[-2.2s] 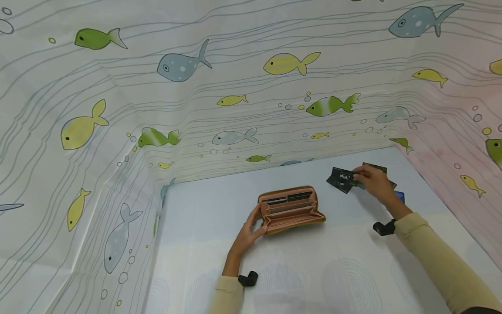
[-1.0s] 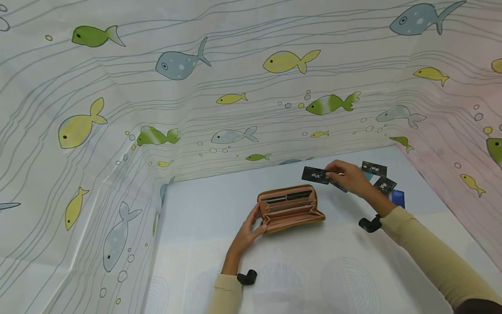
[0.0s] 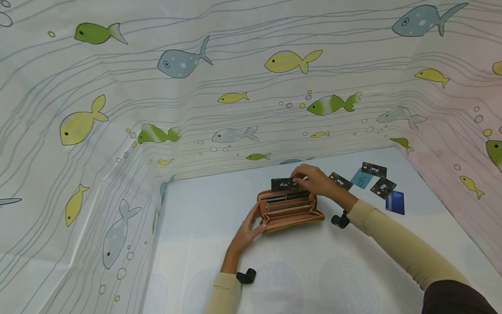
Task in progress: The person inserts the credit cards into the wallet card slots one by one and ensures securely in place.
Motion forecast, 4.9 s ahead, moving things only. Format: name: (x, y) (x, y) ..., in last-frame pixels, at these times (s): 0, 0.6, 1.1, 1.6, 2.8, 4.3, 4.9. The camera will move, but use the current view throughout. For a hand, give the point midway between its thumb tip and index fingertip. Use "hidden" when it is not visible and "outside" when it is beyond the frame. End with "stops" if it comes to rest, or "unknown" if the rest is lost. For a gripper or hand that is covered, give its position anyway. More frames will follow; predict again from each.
black VIP card: (285, 184) (276, 190) (273, 192) (273, 192) (274, 192) (270, 195) (271, 197)
right hand: (288, 180) (280, 186) (276, 187) (275, 187) (278, 187) (272, 191) (274, 193)

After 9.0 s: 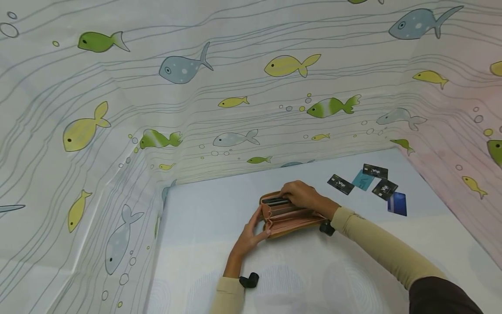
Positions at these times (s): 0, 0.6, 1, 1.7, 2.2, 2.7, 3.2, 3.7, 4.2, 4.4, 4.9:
right hand: (277, 197) (295, 183) (311, 178) (335, 178) (344, 181) (342, 182) (342, 186) (341, 187) (341, 186) stops

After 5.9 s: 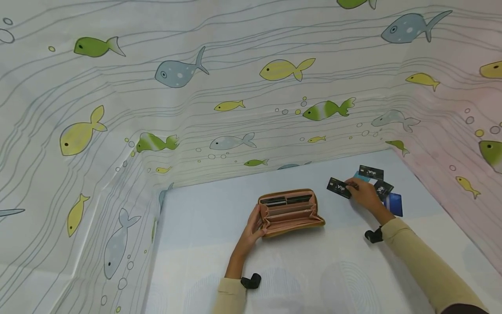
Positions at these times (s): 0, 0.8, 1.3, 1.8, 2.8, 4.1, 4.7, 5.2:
black VIP card: (340, 188) (324, 182) (311, 182) (303, 182) (299, 187) (296, 189) (298, 192) (299, 193)
right hand: (344, 185) (328, 179) (313, 177) (305, 179) (300, 182) (297, 186) (299, 189) (300, 188)

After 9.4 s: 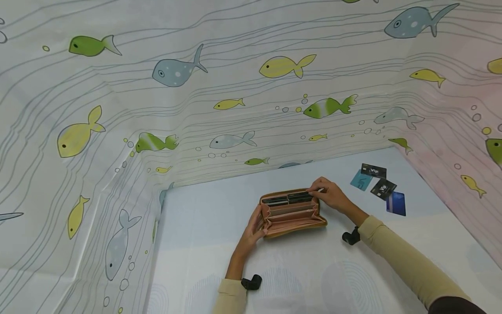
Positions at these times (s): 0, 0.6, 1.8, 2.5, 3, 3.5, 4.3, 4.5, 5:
right hand: (306, 192) (305, 194) (305, 194) (324, 184) (360, 175) (382, 176) (378, 186) (379, 186) (384, 181)

